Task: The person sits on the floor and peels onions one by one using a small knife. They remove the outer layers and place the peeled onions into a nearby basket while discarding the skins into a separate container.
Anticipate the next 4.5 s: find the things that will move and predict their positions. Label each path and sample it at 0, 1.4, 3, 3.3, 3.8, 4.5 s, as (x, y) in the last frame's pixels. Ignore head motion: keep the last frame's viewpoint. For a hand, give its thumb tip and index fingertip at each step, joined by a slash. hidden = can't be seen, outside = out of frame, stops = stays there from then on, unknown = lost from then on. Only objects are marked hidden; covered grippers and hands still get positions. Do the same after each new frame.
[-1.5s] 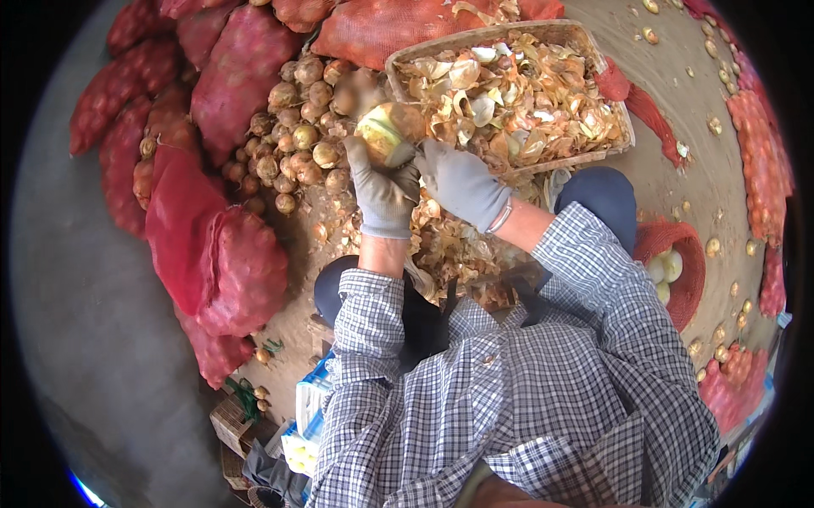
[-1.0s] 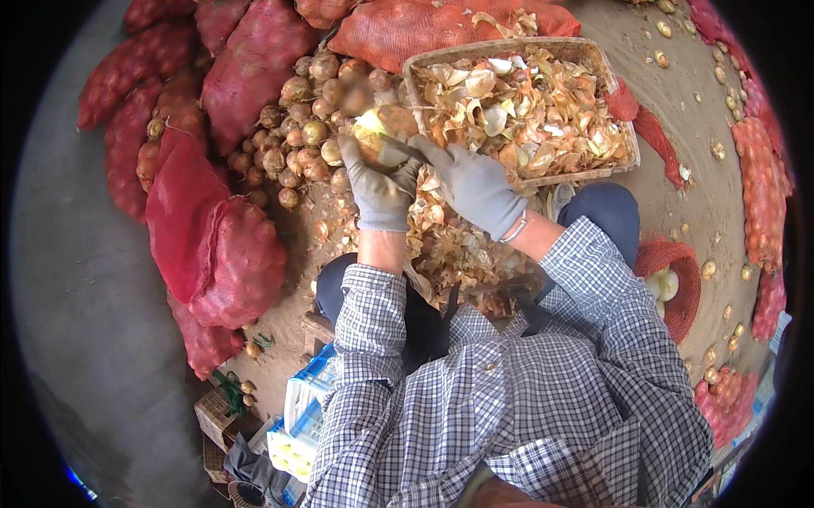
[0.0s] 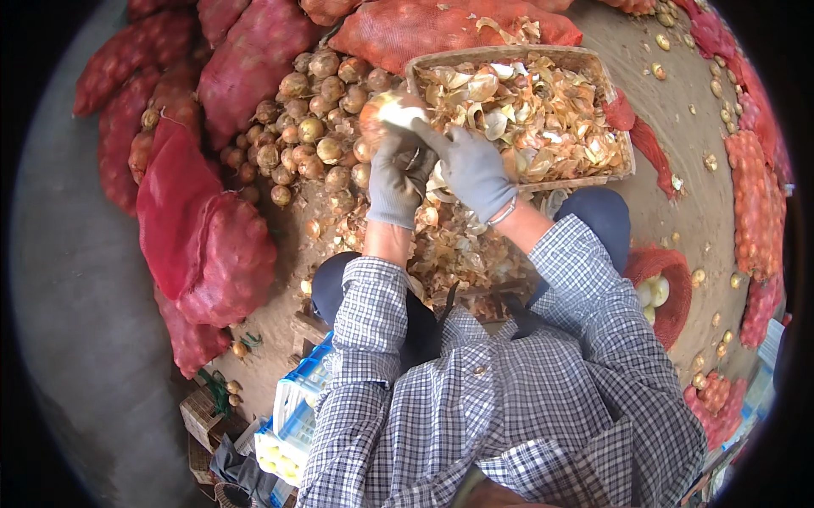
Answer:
large onion, peeled white: (390, 119) (430, 165) (432, 178) (417, 159) (428, 152) (430, 164)
knife with wooden handle and yellow band: (426, 144) (466, 155) (503, 155) (488, 149) (488, 146) (477, 162)
left hand: (391, 132)/(403, 127) (394, 147)/(436, 141) (410, 206)/(425, 148) (359, 174)/(408, 133) (442, 182)/(402, 127) (437, 185)/(418, 139)
right hand: (444, 152)/(415, 121) (483, 165)/(459, 129) (497, 123)/(485, 125) (463, 129)/(460, 127) (453, 153)/(459, 135) (468, 163)/(463, 144)

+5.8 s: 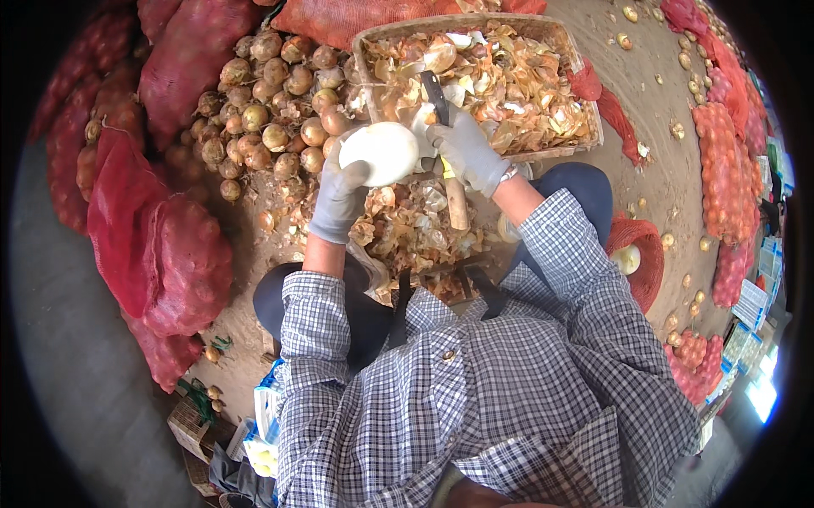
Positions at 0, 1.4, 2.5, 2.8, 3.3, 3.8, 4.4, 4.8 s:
large onion, peeled white: (379, 154) (379, 156) (378, 141) (384, 142) (406, 162) (435, 179) (296, 458) hidden
knife with wooden handle and yellow band: (445, 146) (478, 115) (435, 142) (438, 128) (469, 127) (486, 104) (452, 123) (454, 151)
left hand: (362, 167)/(371, 129) (334, 174)/(379, 129) (349, 152)/(380, 116) (358, 159)/(390, 117) (399, 176)/(393, 125) (454, 223)/(394, 115) (307, 464)/(271, 449) (247, 340)/(225, 329)
right hand: (421, 130)/(421, 122) (461, 87)/(463, 86) (429, 149)/(409, 111) (441, 135)/(418, 101) (436, 135)/(436, 130) (466, 91)/(462, 100) (453, 93)/(445, 96) (446, 127)/(439, 127)

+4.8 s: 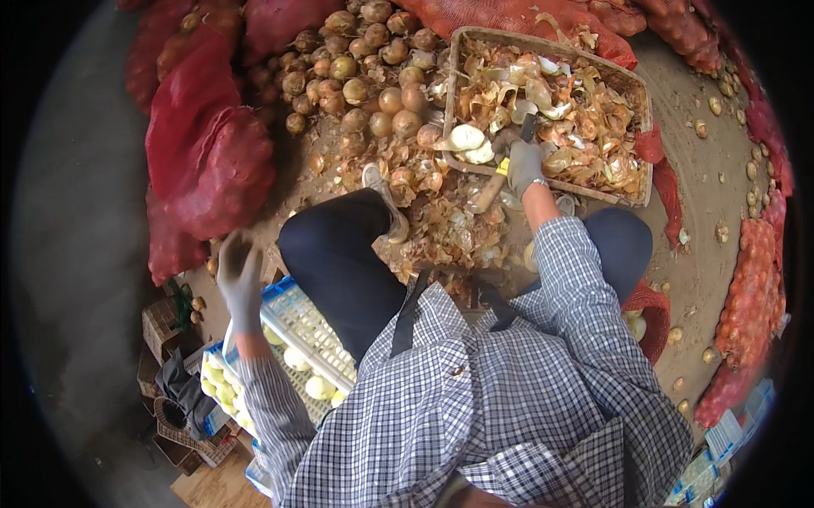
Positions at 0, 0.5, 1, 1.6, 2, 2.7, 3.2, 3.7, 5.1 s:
knife with wooden handle and yellow band: (509, 160) (514, 166) (512, 163) (488, 169) hidden hidden hidden hidden (489, 267)
large onion with golden-brown skin: hidden (415, 95) (411, 96) (438, 148) (443, 148) (441, 145) (442, 144) (396, 129) (427, 176)
left hand: (255, 247)/(239, 230) (417, 117)/(405, 81) (416, 107)/(398, 83) (453, 164)/(426, 129) (456, 163)/(434, 126) (454, 154)/(435, 128) (454, 151)/(438, 122) (345, 121)/(395, 105) (435, 211)/(415, 136)
right hand: (509, 136)/(503, 134) (509, 149)/(506, 146) (499, 157)/(499, 158) (481, 155)/(474, 150) (472, 197)/(483, 195) (473, 179)/(475, 176) (472, 182)/(473, 181) (475, 188)/(477, 183) (485, 238)/(469, 263)

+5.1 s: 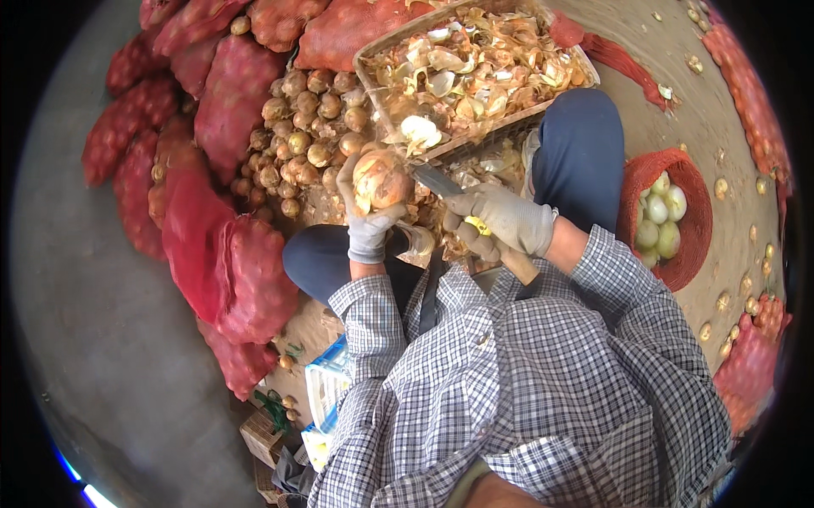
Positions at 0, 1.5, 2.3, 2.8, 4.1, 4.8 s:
knife with wooden handle and yellow band: (473, 218) (408, 84) (391, 80) (379, 51) (365, 69) (369, 129)
large onion with golden-brown skin: (383, 179) (331, 100) (322, 92) (343, 81) (342, 91) (321, 91)
left hand: (404, 202)/(357, 155) (298, 110)/(334, 70) (329, 98)/(310, 72) (348, 89)/(325, 67) (324, 93)/(341, 76) (288, 91)/(314, 79)
right hand: (452, 196)/(455, 226) (399, 80)/(415, 104) (378, 79)/(397, 101) (350, 64)/(358, 57) (356, 92)/(354, 77) (359, 152)/(367, 142)

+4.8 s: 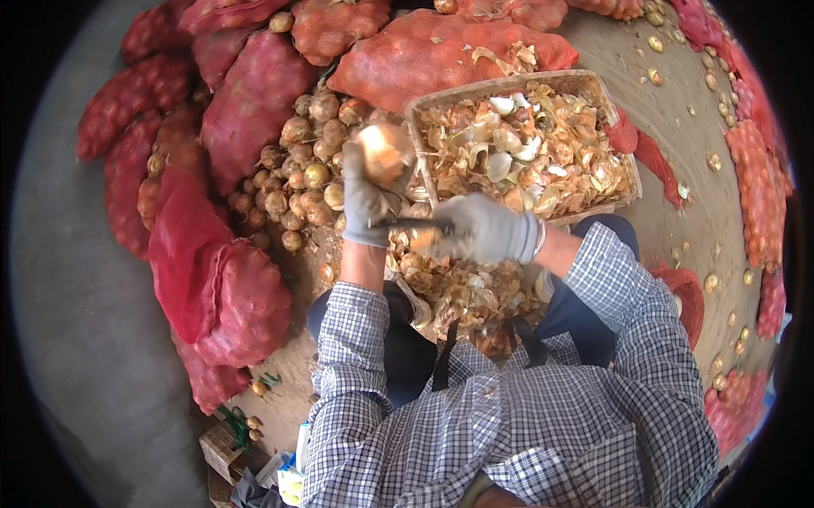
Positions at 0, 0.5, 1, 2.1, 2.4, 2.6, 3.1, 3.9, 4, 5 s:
knife with wooden handle and yellow band: (439, 226) (467, 145) (424, 143) (423, 165) (423, 150) (466, 137) (432, 165) (465, 128) (472, 133) (483, 141)
large onion with golden-brown skin: (382, 151) (389, 143) (379, 149) (369, 156) (394, 163) (400, 161) (383, 156) (421, 170) (409, 164) (426, 159)
left hand: (346, 143)/(373, 130) (369, 149)/(381, 126) (336, 150)/(370, 128) (320, 155)/(364, 135) (354, 147)/(391, 138) (354, 147)/(393, 136) (331, 153)/(380, 134) (370, 148)/(414, 142) (363, 147)/(407, 139) (403, 176)/(405, 135)
right hand: (428, 257)/(429, 235) (449, 162)/(452, 158) (424, 164)/(423, 163) (451, 178)/(420, 145) (450, 157)/(425, 127) (450, 133)/(444, 120) (448, 179)/(420, 142) (445, 135)/(437, 116) (443, 140)/(437, 124) (455, 131)/(448, 136)

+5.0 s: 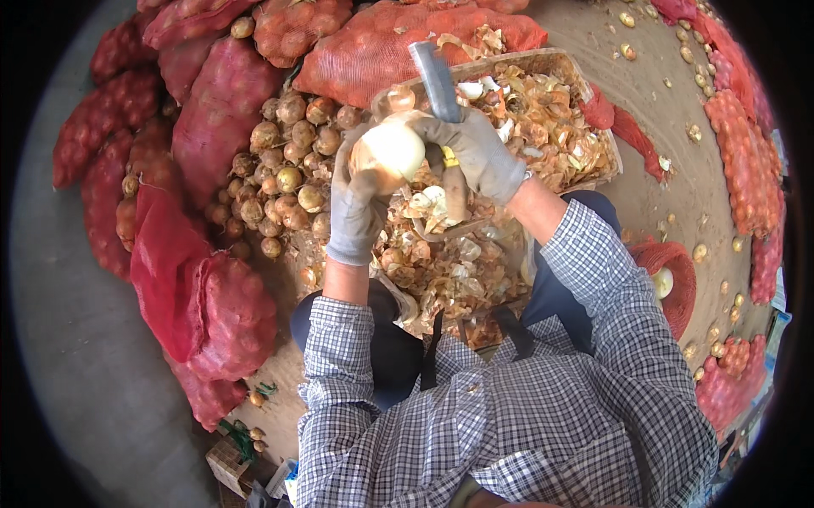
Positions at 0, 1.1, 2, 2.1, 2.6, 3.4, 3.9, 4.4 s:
large onion with golden-brown skin: (388, 155) (380, 176) (381, 161) (395, 167) (395, 165) (387, 148) (393, 161) (402, 165)
left hand: (364, 175)/(365, 132) (368, 202)/(367, 141) (371, 183)/(369, 130) (386, 187)/(377, 131) (361, 174)/(386, 138) (373, 160)/(378, 131) (394, 166)/(377, 134) (386, 163)/(398, 139)
right hand: (414, 122)/(409, 128) (400, 140)/(398, 133) (418, 126)/(415, 125) (416, 131)/(415, 129) (424, 124)/(437, 122) (409, 121)/(420, 127) (412, 131)/(423, 137) (427, 119)/(440, 126)

